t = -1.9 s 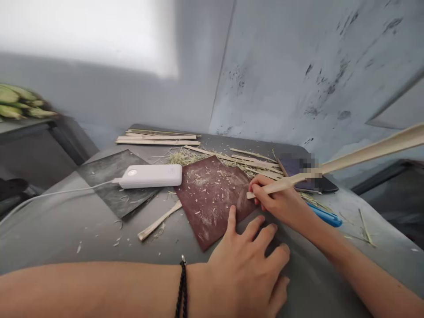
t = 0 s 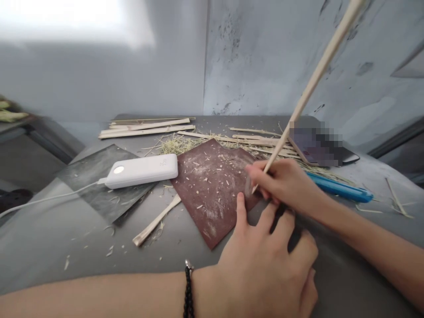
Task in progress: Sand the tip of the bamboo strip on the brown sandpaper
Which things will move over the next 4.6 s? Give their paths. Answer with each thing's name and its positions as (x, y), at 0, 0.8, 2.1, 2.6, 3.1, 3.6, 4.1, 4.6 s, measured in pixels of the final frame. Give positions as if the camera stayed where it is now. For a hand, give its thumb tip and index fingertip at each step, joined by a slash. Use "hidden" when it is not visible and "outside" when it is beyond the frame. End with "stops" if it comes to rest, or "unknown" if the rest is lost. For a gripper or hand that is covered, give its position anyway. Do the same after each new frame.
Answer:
long bamboo strip: (306, 95) (308, 90) (323, 98) (310, 104) (312, 109) (312, 110) (319, 119) (318, 117)
left hand: (315, 273)/(308, 239) (319, 274)/(309, 242) (320, 273)/(302, 245) (320, 274)/(302, 242) (319, 275)/(300, 247) stops
right hand: (246, 170)/(263, 191) (247, 167)/(263, 189) (248, 169)/(257, 192) (245, 167)/(253, 191) (247, 167)/(254, 190) (248, 167)/(254, 192) stops

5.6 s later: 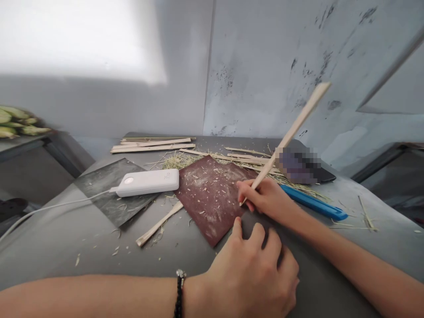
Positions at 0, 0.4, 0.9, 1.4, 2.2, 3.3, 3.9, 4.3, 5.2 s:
long bamboo strip: (285, 142) (289, 139) (272, 132) (281, 138) (270, 133) (267, 131) (274, 136) (281, 132) (272, 137)
right hand: (237, 185)/(243, 206) (238, 184)/(245, 204) (230, 185)/(236, 206) (227, 190)/(237, 211) (226, 188)/(235, 211) (230, 187)/(239, 210) (232, 189)/(242, 210) (231, 190)/(242, 211) (237, 183)/(245, 205)

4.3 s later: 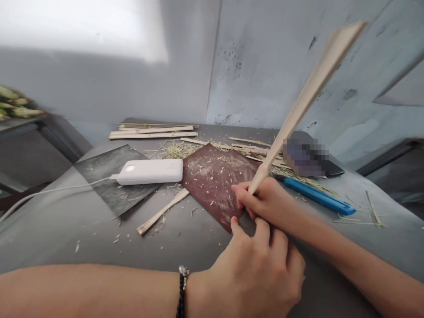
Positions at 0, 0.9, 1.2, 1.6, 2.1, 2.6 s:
long bamboo strip: (296, 115) (284, 122) (296, 112) (291, 114) (285, 115) (301, 106)
right hand: (236, 179)/(246, 200) (241, 172)/(249, 194) (241, 176)/(252, 197) (240, 175)/(249, 195) (238, 178)/(248, 196) (240, 179)/(249, 196)

